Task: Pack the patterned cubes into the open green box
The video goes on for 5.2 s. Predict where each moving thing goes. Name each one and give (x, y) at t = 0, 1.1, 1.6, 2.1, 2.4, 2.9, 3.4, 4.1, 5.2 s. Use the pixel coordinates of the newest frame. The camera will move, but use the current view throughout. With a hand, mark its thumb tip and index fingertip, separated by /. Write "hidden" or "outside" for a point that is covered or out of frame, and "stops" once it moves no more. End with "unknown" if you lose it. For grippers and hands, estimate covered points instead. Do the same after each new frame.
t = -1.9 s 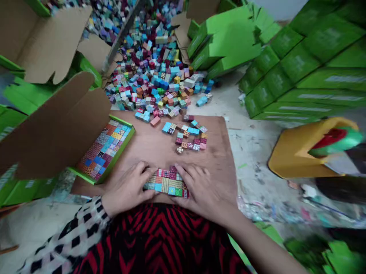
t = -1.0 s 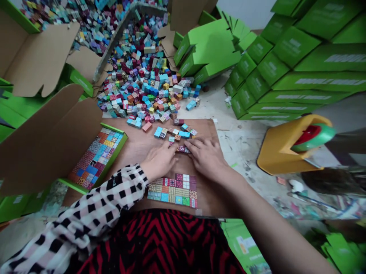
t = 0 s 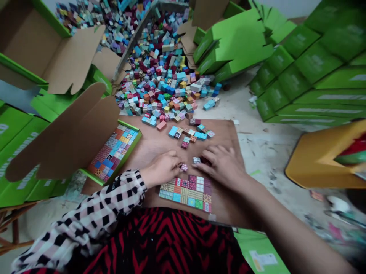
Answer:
slab of patterned cubes: (186, 192) (188, 192) (188, 192) (186, 191) (186, 191) (186, 191) (186, 191) (186, 189) (186, 183)
white and dark patterned cube: (197, 161) (199, 165) (199, 165) (195, 156) (195, 156) (191, 155) (170, 159) (168, 172) hidden
left hand: (181, 168)/(187, 165) (184, 208)/(188, 169) (183, 207)/(190, 167) (167, 199)/(174, 166) (170, 187)/(174, 162) (187, 160)/(193, 149) (165, 160)/(172, 157) (167, 186)/(174, 168) (171, 198)/(175, 162)
right hand: (195, 164)/(202, 161) (204, 171)/(202, 154) (214, 167)/(206, 156) (203, 165)/(198, 156) (208, 165)/(205, 155) (196, 165)/(197, 152) (201, 163)/(200, 152) (196, 208)/(204, 174) (217, 172)/(210, 157)

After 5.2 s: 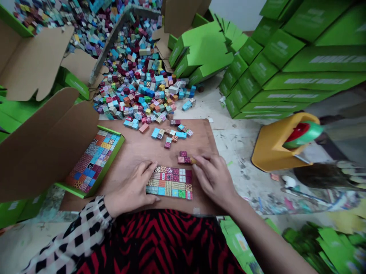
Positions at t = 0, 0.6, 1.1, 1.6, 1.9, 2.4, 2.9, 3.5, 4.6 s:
slab of patterned cubes: (169, 183) (169, 181) (166, 182) (166, 186) (166, 186) (166, 186) (168, 191) (169, 191) (168, 196)
open green box of cubes: (93, 161) (93, 161) (93, 161) (91, 160) (98, 165) (123, 164) (126, 163) stops
brown and white patterned cube: hidden (162, 169) (162, 170) (154, 173) (154, 173) (154, 173) (153, 181) hidden (158, 184)
white and dark patterned cube: hidden hidden (156, 170) (146, 174) (146, 174) (146, 174) (147, 182) hidden hidden
left hand: (157, 199)/(158, 163) (154, 196)/(157, 165) (152, 193)/(155, 165) (111, 160)/(107, 152) (115, 169)/(118, 162) (132, 178)/(138, 171) (147, 206)/(152, 184) (152, 207)/(162, 178) (158, 210)/(161, 182)
right hand: (196, 168)/(189, 155) (191, 160)/(187, 152) (172, 196)/(168, 172) (166, 194)/(160, 174) (165, 194)/(159, 176) (167, 202)/(159, 183) (182, 200)/(177, 173) (189, 198)/(176, 171) (189, 198)/(174, 173)

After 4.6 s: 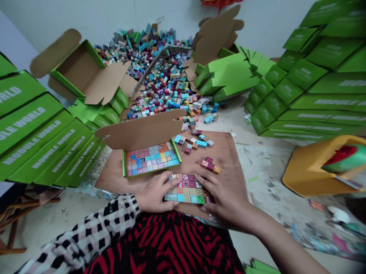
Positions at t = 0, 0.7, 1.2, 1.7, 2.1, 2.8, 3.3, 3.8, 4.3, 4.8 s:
slab of patterned cubes: (186, 189) (186, 188) (187, 187) (187, 187) (187, 187) (187, 189) (186, 189) (165, 169) (143, 156) (143, 155)
brown and white patterned cube: (179, 177) (178, 176) (179, 174) (178, 173) (178, 174) (178, 174) (177, 175) (157, 156) hidden hidden
white and dark patterned cube: hidden (172, 176) (173, 173) (173, 173) (173, 173) (172, 173) (171, 175) (149, 155) hidden hidden
left hand: (175, 204)/(180, 180) (175, 207)/(179, 180) (177, 208)/(180, 180) (177, 211)/(180, 181) (178, 211)/(180, 181) (178, 209)/(180, 181) (175, 207)/(184, 181) (153, 186)/(165, 160) (134, 169)/(143, 151) (136, 168)/(140, 157)
right hand: (205, 202)/(193, 176) (209, 205)/(194, 176) (211, 205)/(194, 178) (200, 198)/(194, 177) (199, 200)/(195, 178) (200, 201)/(196, 178) (203, 200)/(195, 176) (189, 181)/(179, 156) (159, 165)/(151, 148) (161, 163)/(154, 147)

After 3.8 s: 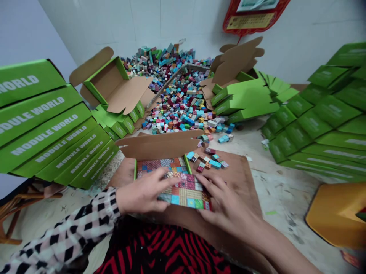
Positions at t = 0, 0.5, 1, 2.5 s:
slab of patterned cubes: (185, 191) (159, 171) (160, 171) (153, 169)
left hand: (166, 203)/(181, 179) (146, 180)/(156, 163) (148, 180)/(152, 168) (141, 179)/(140, 167)
right hand: (203, 204)/(194, 175) (171, 181)/(164, 160) (174, 179)/(168, 161) (163, 177)/(163, 161)

